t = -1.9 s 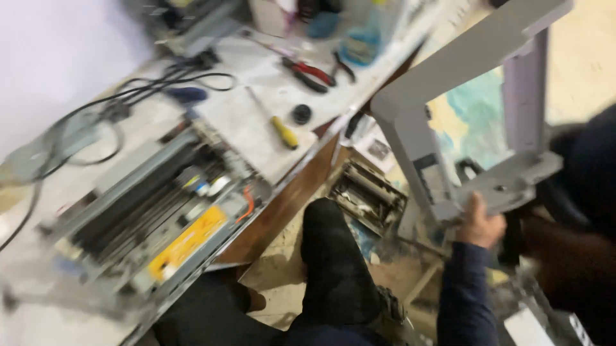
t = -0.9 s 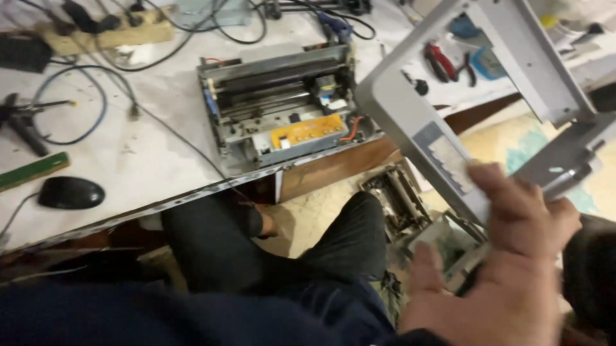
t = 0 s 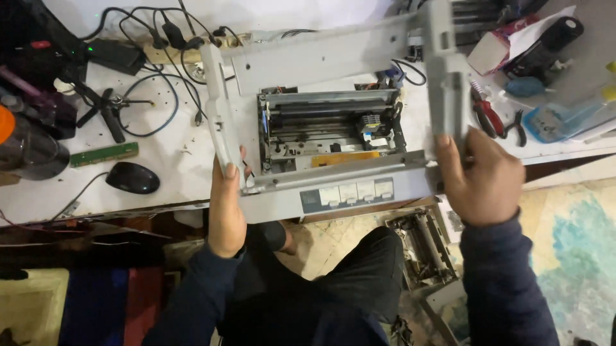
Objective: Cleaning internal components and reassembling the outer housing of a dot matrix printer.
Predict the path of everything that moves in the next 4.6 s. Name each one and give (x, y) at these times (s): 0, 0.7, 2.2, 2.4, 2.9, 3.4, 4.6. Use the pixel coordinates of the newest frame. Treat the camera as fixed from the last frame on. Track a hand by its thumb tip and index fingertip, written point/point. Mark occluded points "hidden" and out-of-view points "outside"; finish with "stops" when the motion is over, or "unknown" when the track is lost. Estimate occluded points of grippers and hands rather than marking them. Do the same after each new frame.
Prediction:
gray plastic printer housing cover: (332, 120) (350, 116) (362, 105) (363, 106) (370, 106) (360, 123) (499, 186)
left hand: (230, 168)/(225, 137) (258, 128)/(247, 113) (244, 136)/(230, 96) (245, 138)/(229, 98) (248, 138)/(235, 99) (238, 137)/(220, 67) (427, 281)/(416, 200)
right hand: (451, 138)/(458, 162) (447, 130)/(440, 134) (483, 113)/(476, 142) (482, 116)/(476, 145) (490, 121)/(481, 148) unknown

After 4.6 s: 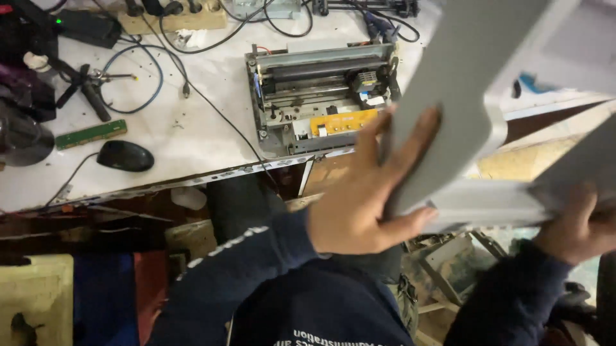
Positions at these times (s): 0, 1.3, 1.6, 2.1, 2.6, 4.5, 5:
gray plastic printer housing cover: (501, 115) (395, 222) (394, 217) (393, 209) stops
left hand: (434, 214)/(422, 124) (347, 224)/(329, 192) (339, 210)/(326, 192) (314, 193)/(310, 206) (306, 188)/(310, 184) (223, 184)/(207, 164) (248, 173)/(243, 152)
right hand: (584, 164)/(607, 155) (444, 233)/(463, 250) (447, 215)/(465, 219) (456, 180)/(475, 167) (451, 177)/(471, 165) outside unknown

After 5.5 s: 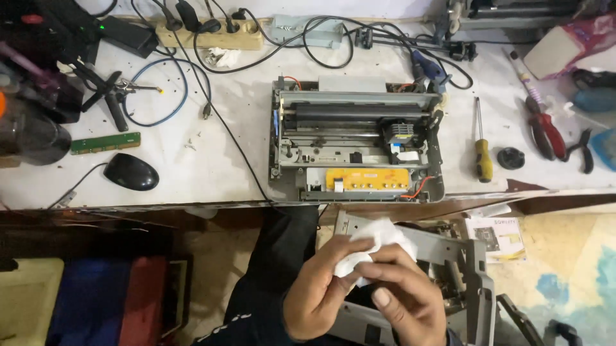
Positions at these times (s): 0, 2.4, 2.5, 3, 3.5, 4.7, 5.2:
crumpled white tissue: (375, 246) (293, 155) (327, 168) (371, 210) (363, 213) (361, 223) (301, 239)
spray bottle of blue cleaner: (604, 146) outside (566, 230) (392, 256) (386, 263) (485, 246) outside
left hand: (348, 275)/(363, 239) (299, 175)/(283, 152) (318, 178)/(311, 163) (371, 219)/(383, 205) (360, 211)/(369, 201) (353, 223)/(362, 211) unknown
right hand: (383, 293)/(363, 273) outside (590, 206)/(606, 194) (384, 226)/(410, 208) (407, 229)/(381, 225) (541, 206)/(503, 221) outside

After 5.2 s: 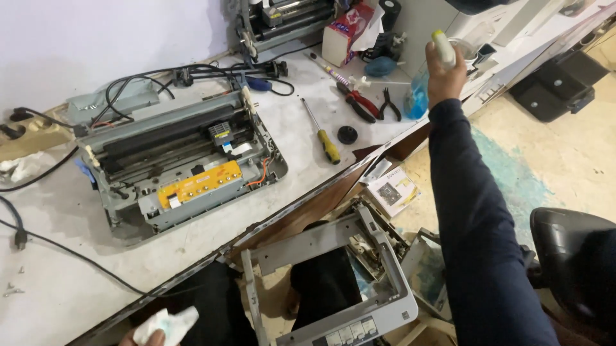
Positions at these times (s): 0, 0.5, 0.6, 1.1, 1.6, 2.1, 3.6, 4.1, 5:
crumpled white tissue: (206, 303) (183, 334) (185, 331) (226, 290) (216, 295) (240, 226) (241, 179) (217, 190) (220, 184)
right hand: (430, 41)/(438, 41) (419, 68)/(435, 64) (428, 77)/(445, 71) (239, 286)/(241, 277) (226, 295)/(226, 292) (247, 227)/(252, 222) (250, 182)/(247, 172) (227, 204)/(216, 195) (233, 195)/(220, 191)

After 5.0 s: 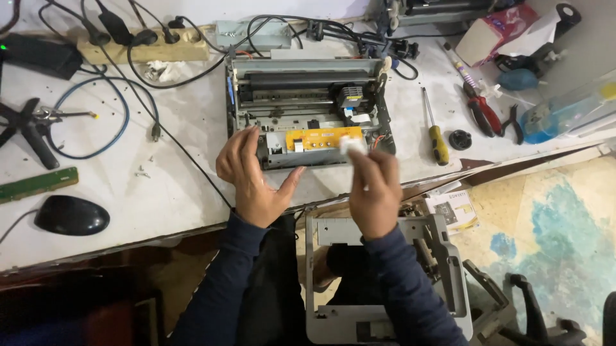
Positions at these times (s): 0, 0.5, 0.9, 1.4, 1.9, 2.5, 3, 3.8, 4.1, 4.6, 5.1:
crumpled white tissue: (351, 146) (371, 150) (323, 128) (305, 139) (341, 92) (322, 104) (306, 114) (374, 131) (378, 134) (352, 148) (350, 142)
right hand: (357, 160)/(350, 152) (381, 159)/(376, 149) (339, 132)/(332, 123) (311, 137)/(316, 137) (345, 98)/(350, 82) (275, 146)/(276, 146) (317, 134)/(307, 117) (383, 141)/(387, 127) (385, 146)/(383, 136) (355, 158)/(350, 152) (374, 142)/(356, 142)

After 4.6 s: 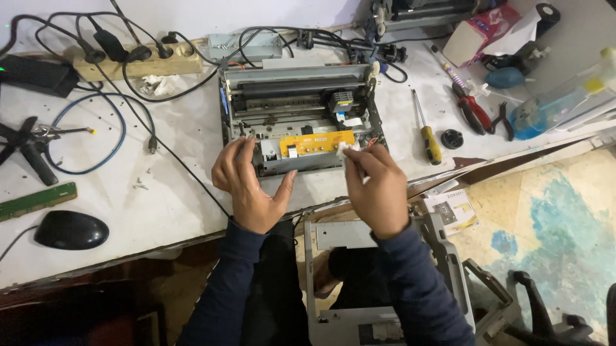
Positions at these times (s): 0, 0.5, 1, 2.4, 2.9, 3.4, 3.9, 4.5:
crumpled white tissue: (346, 150) (343, 145) (347, 138) (356, 145) (325, 153) (356, 148) (379, 159) (374, 147)
right hand: (349, 160)/(344, 155) (367, 144)/(349, 145) (363, 148)/(350, 140) (369, 154)/(358, 145) (341, 161)/(326, 158) (373, 158)/(357, 156) (382, 174)/(383, 165) (382, 158)/(373, 153)

